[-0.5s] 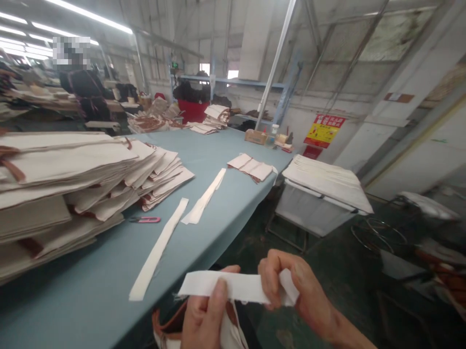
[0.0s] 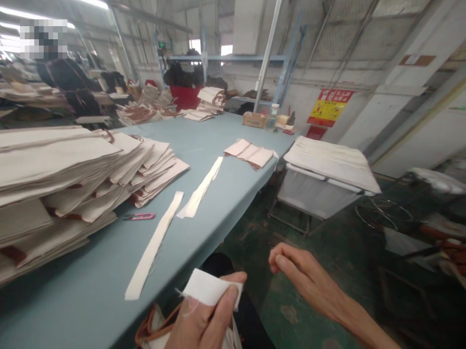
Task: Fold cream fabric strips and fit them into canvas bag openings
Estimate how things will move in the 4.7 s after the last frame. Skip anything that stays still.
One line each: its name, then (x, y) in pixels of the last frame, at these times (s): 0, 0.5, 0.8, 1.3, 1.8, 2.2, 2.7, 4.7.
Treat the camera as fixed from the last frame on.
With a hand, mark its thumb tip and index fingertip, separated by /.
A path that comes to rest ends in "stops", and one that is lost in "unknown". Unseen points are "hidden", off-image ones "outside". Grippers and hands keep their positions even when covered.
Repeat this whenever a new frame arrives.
cream fabric strip: (227, 288) (226, 280) (219, 309) (224, 326) outside (239, 316) (232, 309) (232, 333)
cream canvas bag with brown lining: (175, 332) (175, 332) (180, 347) outside (237, 322) outside (207, 347) outside
right hand: (270, 259)/(271, 277) (226, 272)/(228, 288) (215, 298)/(225, 321) (217, 314)/(226, 338) outside (230, 309)/(243, 333) (222, 303)/(233, 316) (217, 298)/(236, 318)

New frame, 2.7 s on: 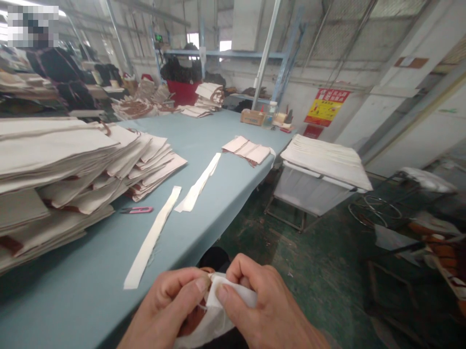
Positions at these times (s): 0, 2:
cream fabric strip: (229, 292) (229, 312)
left hand: (211, 273)/(206, 314) (217, 293)/(221, 290)

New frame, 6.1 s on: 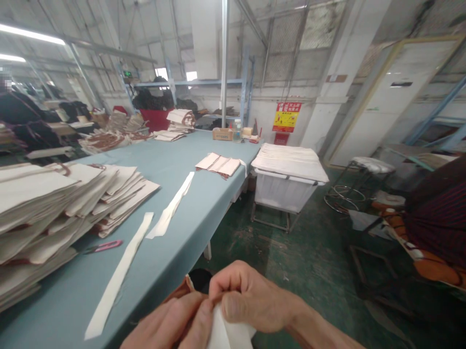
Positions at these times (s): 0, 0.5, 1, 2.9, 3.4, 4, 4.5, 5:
cream fabric strip: (226, 332) outside outside outside hidden hidden outside (244, 301)
cream canvas bag with brown lining: (208, 325) (210, 332) (214, 331) outside outside outside (196, 333) (210, 325)
right hand: (214, 332)/(219, 320) (215, 332)/(233, 331) (222, 304)/(217, 323) (216, 337)/outside outside (176, 325)/(211, 340) (189, 312)/(220, 329) (218, 270)/(238, 282)

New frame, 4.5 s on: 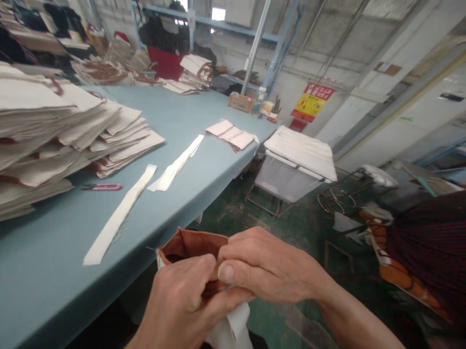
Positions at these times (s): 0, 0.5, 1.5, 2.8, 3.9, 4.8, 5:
cream fabric strip: (237, 324) (263, 273) hidden hidden hidden hidden hidden
cream canvas bag with brown lining: (208, 291) (221, 286) (193, 306) (204, 313) (205, 298) (204, 305) (205, 306)
left hand: (248, 280)/(219, 298) (182, 243)/(190, 277) (185, 275)/(181, 300) (177, 268)/(182, 284) (197, 283)/(198, 305) (193, 268)/(188, 293) (194, 271)/(188, 296)
right hand: (207, 273)/(230, 290) (241, 237)/(251, 252) (180, 286)/(207, 276) (196, 264)/(200, 275) (214, 268)/(208, 277) stops

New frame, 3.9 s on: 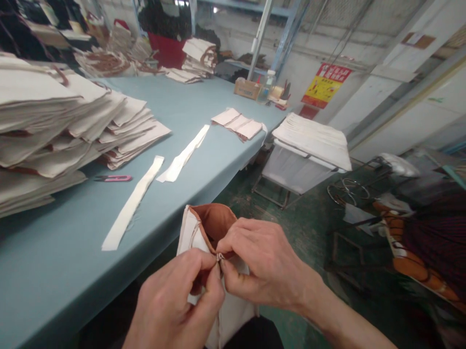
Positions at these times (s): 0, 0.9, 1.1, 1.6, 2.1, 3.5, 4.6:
cream canvas bag with brown lining: (218, 283) (218, 290) (219, 291) (230, 290) (230, 284) (191, 318) (221, 255)
left hand: (210, 269)/(212, 290) (206, 255)/(201, 278) (206, 258)/(201, 281) (212, 256)/(228, 263) (214, 240)/(218, 261) (171, 280)/(156, 313) (212, 232)/(213, 255)
right hand: (227, 255)/(222, 264) (221, 254)/(218, 264) (223, 255)/(220, 263) (234, 252)/(237, 263) (240, 247)/(238, 252) (202, 280)/(198, 291) (238, 231)/(228, 237)

